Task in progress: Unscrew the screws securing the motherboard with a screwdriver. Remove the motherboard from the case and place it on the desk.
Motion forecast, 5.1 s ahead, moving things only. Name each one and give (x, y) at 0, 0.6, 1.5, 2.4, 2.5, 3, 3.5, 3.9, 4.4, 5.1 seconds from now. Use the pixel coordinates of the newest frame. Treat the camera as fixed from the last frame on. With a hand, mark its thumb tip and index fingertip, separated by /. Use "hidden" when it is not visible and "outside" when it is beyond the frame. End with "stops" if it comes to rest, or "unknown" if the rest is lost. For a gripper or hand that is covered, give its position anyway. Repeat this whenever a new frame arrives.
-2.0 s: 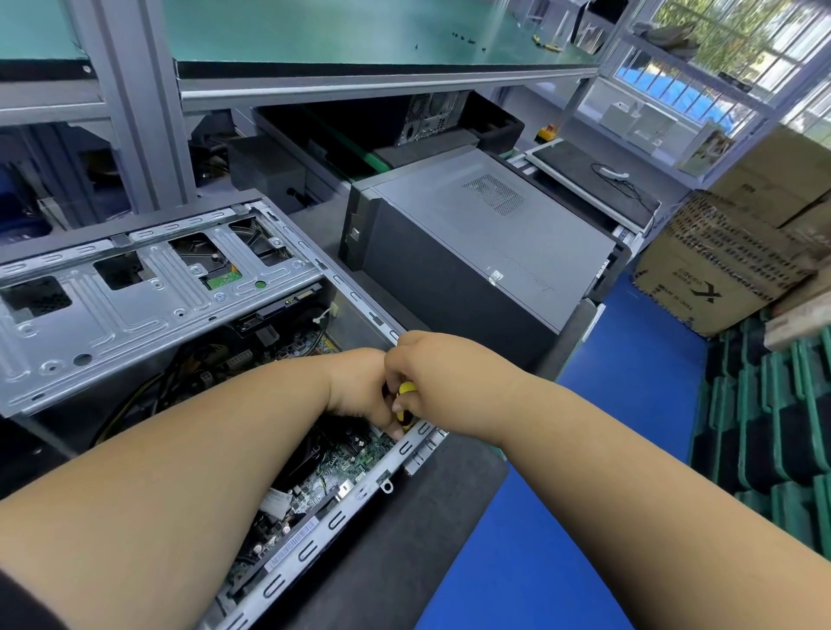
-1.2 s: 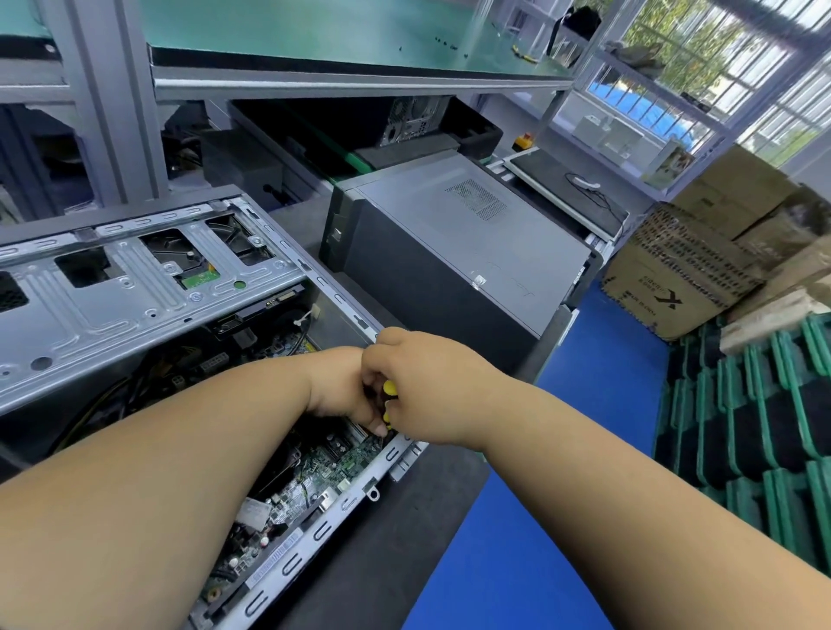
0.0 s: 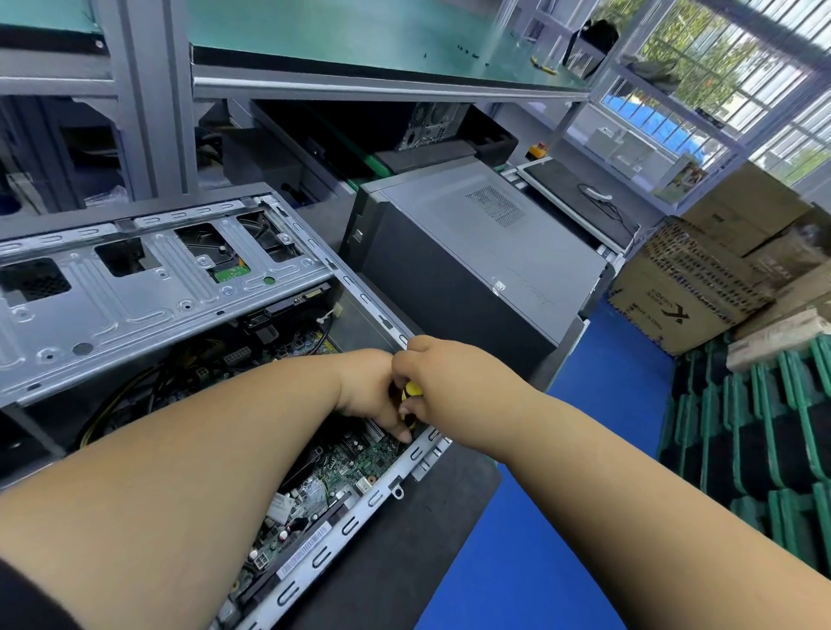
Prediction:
yellow and black screwdriver: (409, 407) (407, 418) (447, 338) (286, 510) (226, 580) outside (455, 393) (448, 346) (416, 375) (439, 387)
left hand: (410, 438)/(403, 417) (396, 438)/(396, 415) (356, 386)/(358, 376) outside outside outside (151, 561)/(183, 544) (314, 428)/(341, 419) (360, 400)/(380, 386) (295, 446)/(320, 439)
right hand: (402, 397)/(396, 380) (407, 395)/(398, 383) (464, 310)/(466, 310) (302, 544)/(246, 524) (271, 597)/(183, 576) outside (444, 429)/(421, 396) (462, 378)/(449, 362) (426, 382)/(425, 379) (439, 360)/(428, 345)

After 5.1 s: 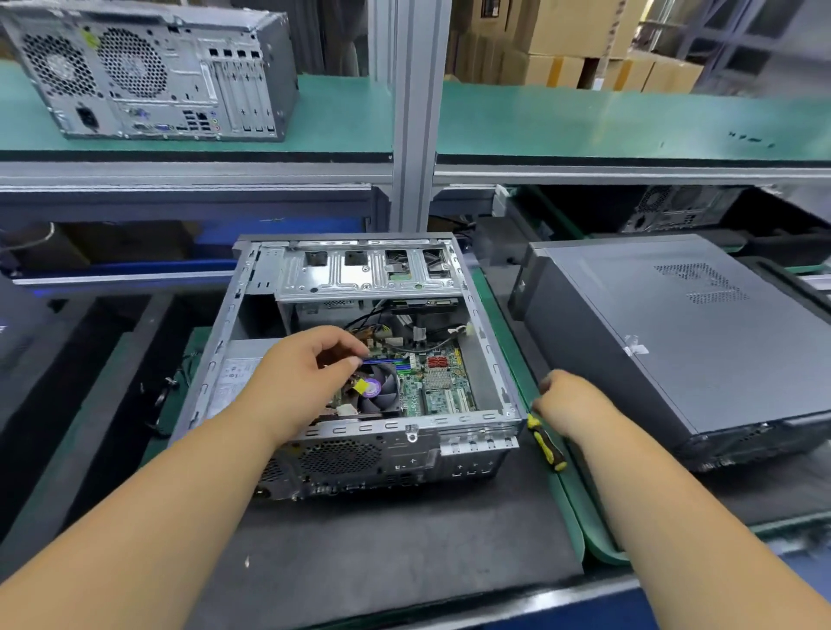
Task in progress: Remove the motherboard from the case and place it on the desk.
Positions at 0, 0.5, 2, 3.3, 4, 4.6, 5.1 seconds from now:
green motherboard with CPU fan: (400, 386) (404, 390) (379, 398) (377, 387) (384, 365) (390, 363) (390, 372)
left hand: (357, 357)/(367, 355) (315, 359)/(306, 329) (313, 374)/(332, 376) (321, 419)/(333, 397) (328, 389)/(338, 375) (322, 389)/(339, 374) (314, 398)/(321, 386)
right hand: (545, 404)/(543, 390) (383, 372)/(383, 353) (372, 388)/(361, 333) (370, 345)/(370, 316) (435, 362)/(421, 355) (447, 387)/(436, 375) (445, 406)/(419, 357)

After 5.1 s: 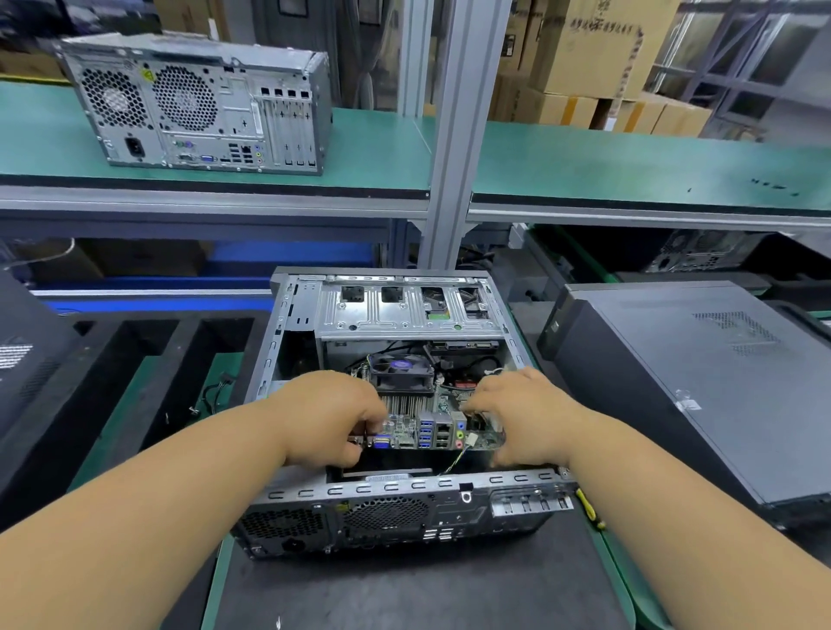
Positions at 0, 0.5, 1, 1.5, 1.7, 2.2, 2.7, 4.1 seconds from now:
green motherboard with CPU fan: (418, 409) (421, 394) (420, 390) (423, 392) (423, 402) (423, 401) (419, 394) (425, 392)
left hand: (359, 448)/(367, 435) (358, 420)/(377, 405) (358, 418)/(376, 401) (343, 412)/(366, 406) (350, 427)/(365, 418) (345, 413)/(367, 411) (342, 403)/(365, 397) (270, 414)/(309, 382)
right hand: (491, 458)/(461, 403) (515, 431)/(484, 407) (516, 425)/(492, 401) (515, 428)/(494, 392) (520, 433)/(495, 398) (510, 429)/(513, 442) (499, 442)/(482, 395) (407, 359)/(422, 372)

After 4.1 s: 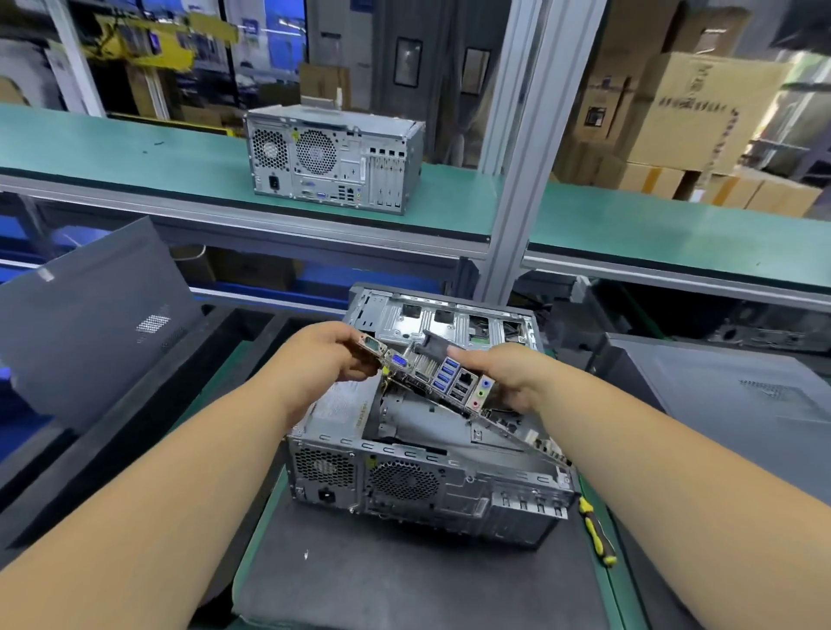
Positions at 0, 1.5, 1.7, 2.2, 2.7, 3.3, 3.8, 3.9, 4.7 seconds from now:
green motherboard with CPU fan: (452, 383) (468, 461) (479, 456) (486, 456) (500, 452) (508, 444) (513, 430) (513, 430) (569, 406)
left hand: (336, 372)/(366, 357) (404, 397)/(402, 394) (410, 395)/(408, 396) (412, 389)/(412, 395) (395, 369)/(401, 362) (404, 376)/(412, 380) (401, 375)/(422, 363) (407, 378)/(427, 367) (487, 347)/(512, 355)
right hand: (441, 354)/(454, 373) (448, 437)/(473, 378) (461, 433)/(482, 371) (471, 435)/(483, 374) (488, 432)/(496, 377) (490, 427)/(491, 359) (494, 415)/(494, 352) (496, 414)/(500, 350) (567, 395)/(567, 324)

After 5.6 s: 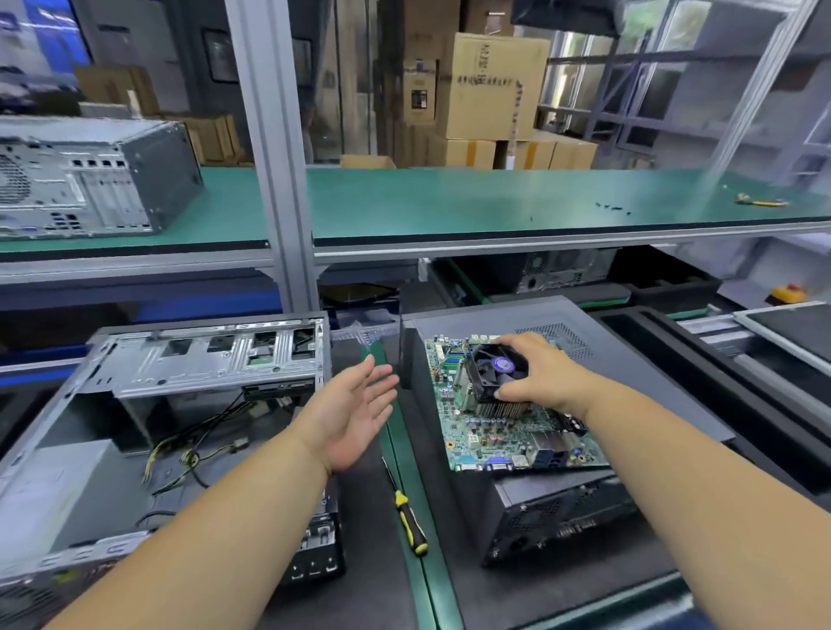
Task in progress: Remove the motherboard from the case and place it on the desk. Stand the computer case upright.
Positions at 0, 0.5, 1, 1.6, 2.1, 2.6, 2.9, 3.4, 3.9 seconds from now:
green motherboard with CPU fan: (506, 405) (528, 389) stops
open computer case: (182, 455) (182, 455) (195, 463) (153, 479) (148, 492) (157, 489) (140, 504) (121, 523) (144, 506)
left hand: (373, 359)/(395, 367) (260, 362)/(296, 366) (53, 452)/(26, 428) (25, 425)/(32, 404) (71, 499)/outside (68, 539)/outside (27, 543)/outside outside outside
right hand: (495, 391)/(493, 342) (349, 361)/(354, 311) (311, 412)/(338, 402) (270, 468)/(305, 459) (275, 403)/(297, 405) (284, 414)/(298, 390) (240, 452)/(286, 428) (171, 526)/(246, 515) (280, 412)/(311, 391)

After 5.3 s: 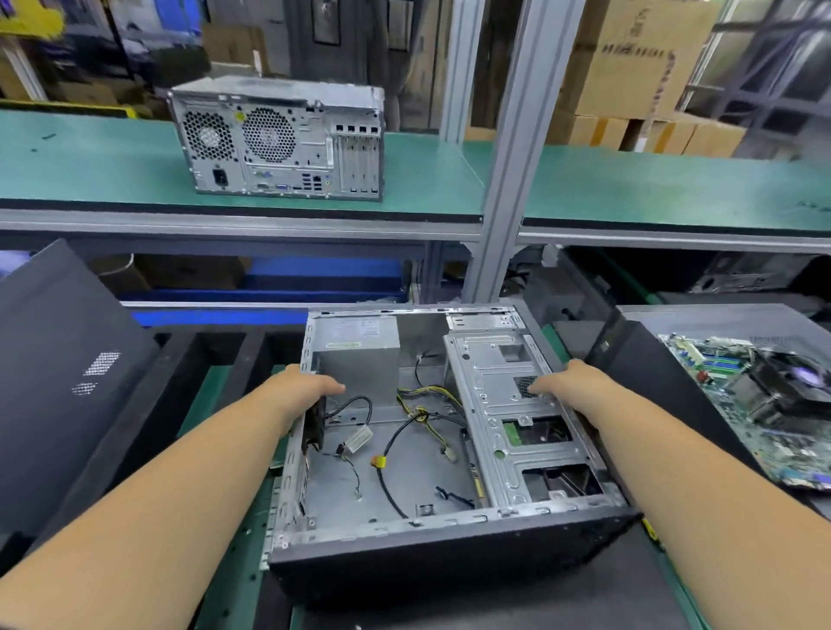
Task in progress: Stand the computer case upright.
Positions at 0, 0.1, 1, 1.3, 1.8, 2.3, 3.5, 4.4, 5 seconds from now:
open computer case: (428, 442) (426, 440) (457, 307) (465, 307) (471, 334) (479, 346) (448, 318) (456, 306) (466, 301)
left hand: (342, 383)/(308, 379) (333, 392)/(318, 395) (355, 284)/(356, 261) (354, 299)/(334, 253) (357, 350)/(317, 285) (374, 385)/(343, 336) (352, 421)/(349, 414) (365, 383)/(342, 367) (372, 406)/(364, 412)
right hand: (529, 390)/(554, 390) (530, 391)/(548, 385) (558, 296)/(559, 286) (568, 306)/(579, 279) (583, 352)/(585, 344) (566, 383)/(578, 369) (555, 414)/(560, 391) (568, 376)/(575, 340) (469, 259)/(462, 186)

